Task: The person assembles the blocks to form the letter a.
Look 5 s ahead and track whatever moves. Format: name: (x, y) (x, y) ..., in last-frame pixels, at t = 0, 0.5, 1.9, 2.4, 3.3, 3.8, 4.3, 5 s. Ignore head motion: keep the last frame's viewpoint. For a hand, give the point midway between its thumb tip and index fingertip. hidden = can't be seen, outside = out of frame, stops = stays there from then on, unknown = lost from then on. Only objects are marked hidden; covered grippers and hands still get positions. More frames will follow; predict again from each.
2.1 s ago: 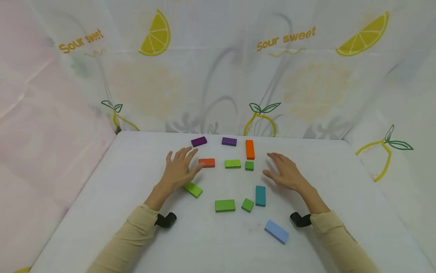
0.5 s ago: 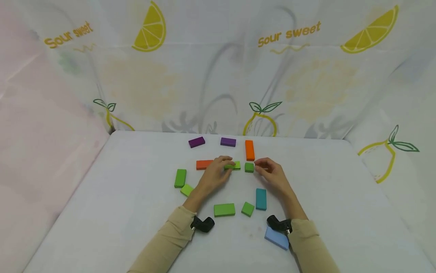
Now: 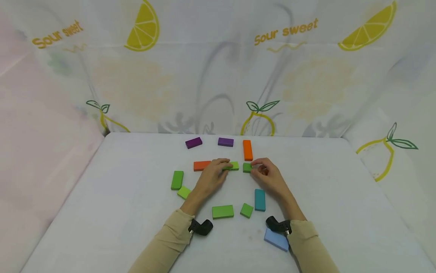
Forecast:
right hand: (248, 168) (247, 168) (247, 168) (246, 168) (246, 170) (246, 170) (251, 164) (252, 150)

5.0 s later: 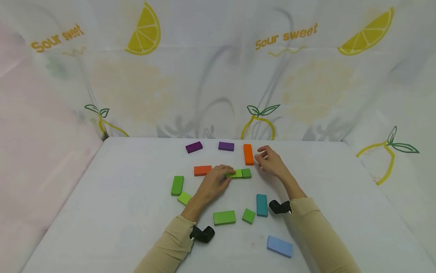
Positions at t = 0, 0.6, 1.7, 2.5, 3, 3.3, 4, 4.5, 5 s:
right hand: (253, 154) (243, 148) (243, 149) (239, 151) (239, 152) (238, 152) (238, 153) (238, 153) (240, 157)

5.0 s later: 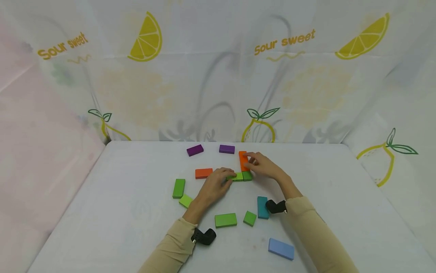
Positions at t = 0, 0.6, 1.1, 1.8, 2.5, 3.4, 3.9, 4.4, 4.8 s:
right hand: (241, 160) (244, 172) stops

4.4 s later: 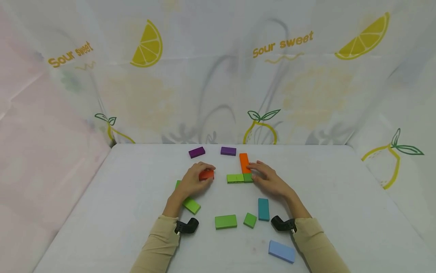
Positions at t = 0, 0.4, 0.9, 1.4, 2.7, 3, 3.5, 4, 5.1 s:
red-orange rectangular block: (206, 174) (206, 175) (206, 175) (207, 175) (212, 177) (215, 178) (217, 179) stops
left hand: (209, 175) (209, 175) (210, 176) (210, 176) (215, 177) (218, 179) (221, 180) stops

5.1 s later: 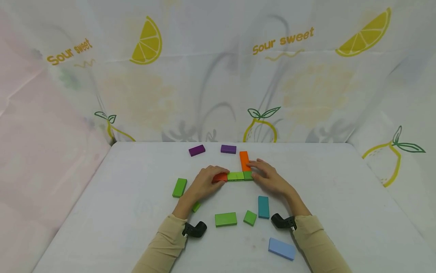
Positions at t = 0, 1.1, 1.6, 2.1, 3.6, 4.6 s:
left hand: (223, 178) (225, 176) (223, 163) (226, 144) (227, 150) (231, 153)
right hand: (246, 170) (246, 171) (255, 166) (250, 174) stops

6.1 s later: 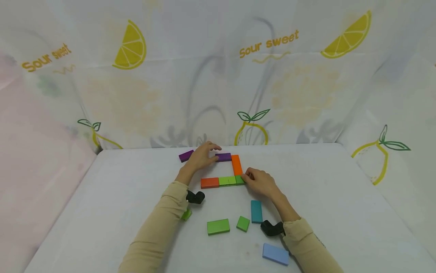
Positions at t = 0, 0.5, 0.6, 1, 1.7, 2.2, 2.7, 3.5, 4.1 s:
dark plum rectangular block: (187, 155) (187, 155) (187, 155) (188, 155) (188, 156) (188, 156) (188, 155) (191, 155) (199, 157)
left hand: (216, 154) (195, 151) (192, 151) (187, 153) (185, 156) (186, 156) (185, 155) (189, 155) (197, 158)

